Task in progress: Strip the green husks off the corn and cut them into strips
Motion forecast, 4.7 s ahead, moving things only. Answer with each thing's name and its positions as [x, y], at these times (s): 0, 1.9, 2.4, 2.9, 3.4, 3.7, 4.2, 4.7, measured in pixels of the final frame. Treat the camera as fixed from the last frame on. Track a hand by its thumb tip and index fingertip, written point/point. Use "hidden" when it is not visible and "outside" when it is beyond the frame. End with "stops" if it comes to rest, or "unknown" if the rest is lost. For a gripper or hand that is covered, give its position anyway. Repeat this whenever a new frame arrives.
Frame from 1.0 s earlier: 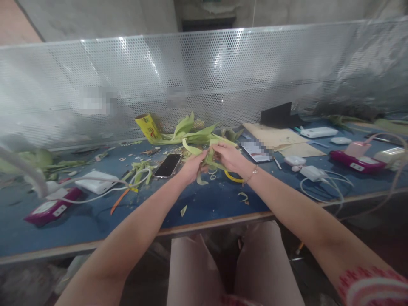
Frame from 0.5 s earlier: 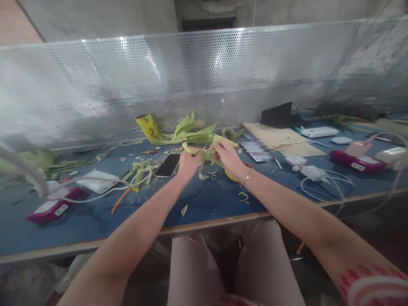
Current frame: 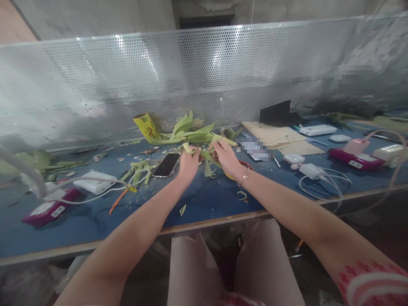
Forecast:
folded green corn husk strips: [207, 156] [212, 154] [213, 150] [214, 150] [210, 154] stops
left hand: [199, 149]/[200, 152] [212, 151]/[210, 160] [217, 158]/[212, 160] [213, 162]/[213, 156] [212, 149]/[208, 156] [208, 150]/[205, 156] [207, 147]/[207, 153] [210, 150]/[205, 163]
right hand: [212, 141]/[212, 148] [216, 140]/[219, 146] [217, 139]/[218, 140] [219, 138]/[221, 141] [212, 143]/[216, 147] [211, 145]/[212, 149] [209, 146]/[211, 149] [213, 142]/[217, 149]

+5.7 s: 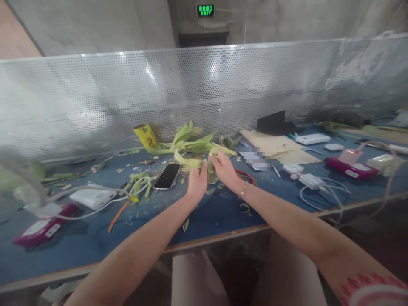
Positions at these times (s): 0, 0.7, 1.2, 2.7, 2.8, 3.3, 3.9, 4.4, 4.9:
right hand: [211, 155]/[212, 160] [211, 154]/[212, 158] [213, 154]/[214, 158] [209, 166]/[213, 156] [209, 168]/[211, 155] [208, 168]/[211, 154] [215, 155]/[220, 156] [213, 155]/[217, 155] [208, 168]/[211, 163]

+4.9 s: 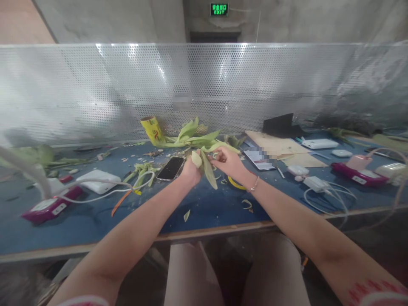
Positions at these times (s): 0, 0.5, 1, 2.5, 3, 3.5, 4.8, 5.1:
folded green corn husk strips: [206, 160] [208, 165] [213, 174] [211, 162] [210, 158] [208, 160] [213, 161] [214, 162]
left hand: [201, 149]/[205, 154] [209, 152]/[213, 161] [220, 168]/[223, 177] [211, 168]/[209, 165] [205, 151]/[203, 159] [201, 149]/[205, 157] [217, 161]/[215, 163] [221, 167]/[217, 165]
right hand: [212, 162]/[215, 157] [218, 157]/[214, 147] [212, 167]/[212, 167] [209, 161]/[209, 165] [215, 154]/[219, 149] [215, 161]/[206, 158] [213, 157]/[225, 162] [213, 159]/[224, 162]

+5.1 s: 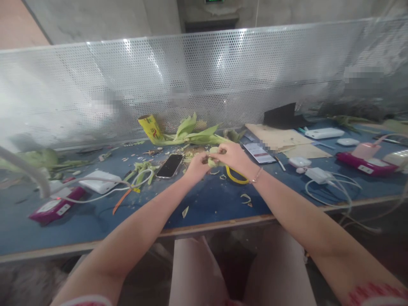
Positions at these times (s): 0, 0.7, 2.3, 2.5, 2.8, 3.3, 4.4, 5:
folded green corn husk strips: [212, 158] [213, 163] [215, 167] [216, 167] [216, 166] [216, 162] [209, 165] [206, 166]
left hand: [219, 162]/[215, 161] [214, 160]/[210, 161] [219, 163]/[220, 167] [219, 164]/[221, 168] [222, 167]/[221, 171] [218, 159]/[214, 170] [212, 162]/[212, 159] [213, 161]/[212, 158]
right hand: [211, 154]/[222, 157] [217, 158]/[209, 159] [214, 146]/[219, 157] [210, 152]/[215, 162] [207, 154]/[209, 157] [222, 133]/[223, 131] [211, 161]/[208, 160] [208, 162]/[208, 161]

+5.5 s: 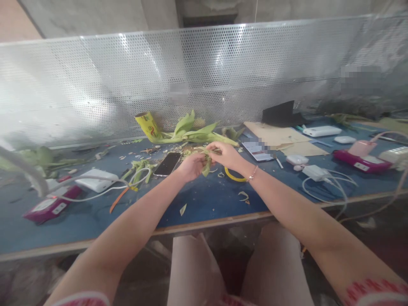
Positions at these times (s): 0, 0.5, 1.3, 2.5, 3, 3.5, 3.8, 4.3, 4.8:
folded green corn husk strips: [207, 160] [204, 158] [206, 154] [207, 149] [207, 149] [205, 150] [205, 150] [208, 147] [210, 145]
left hand: [206, 157]/[211, 155] [207, 157]/[211, 154] [215, 159]/[212, 154] [213, 157]/[209, 150] [213, 165]/[209, 148] [196, 141]/[194, 151] [195, 146]/[193, 150] [201, 145]/[196, 149] [210, 154]/[205, 154]
right hand: [210, 155]/[206, 151] [210, 152]/[208, 149] [211, 154]/[209, 143] [208, 152]/[205, 149] [212, 152]/[207, 146] [210, 156]/[207, 144] [210, 156]/[206, 146] [211, 154]/[209, 142] [216, 151]/[209, 139]

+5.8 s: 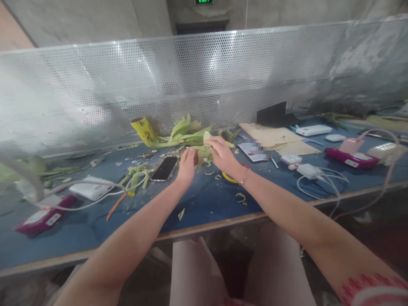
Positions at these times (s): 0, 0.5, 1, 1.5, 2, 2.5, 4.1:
right hand: [212, 148]/[201, 144] [205, 160]/[201, 147] [204, 149]/[207, 158] [206, 148]/[210, 157] [213, 143]/[211, 150] [210, 146]/[206, 151] [205, 151]/[204, 153]

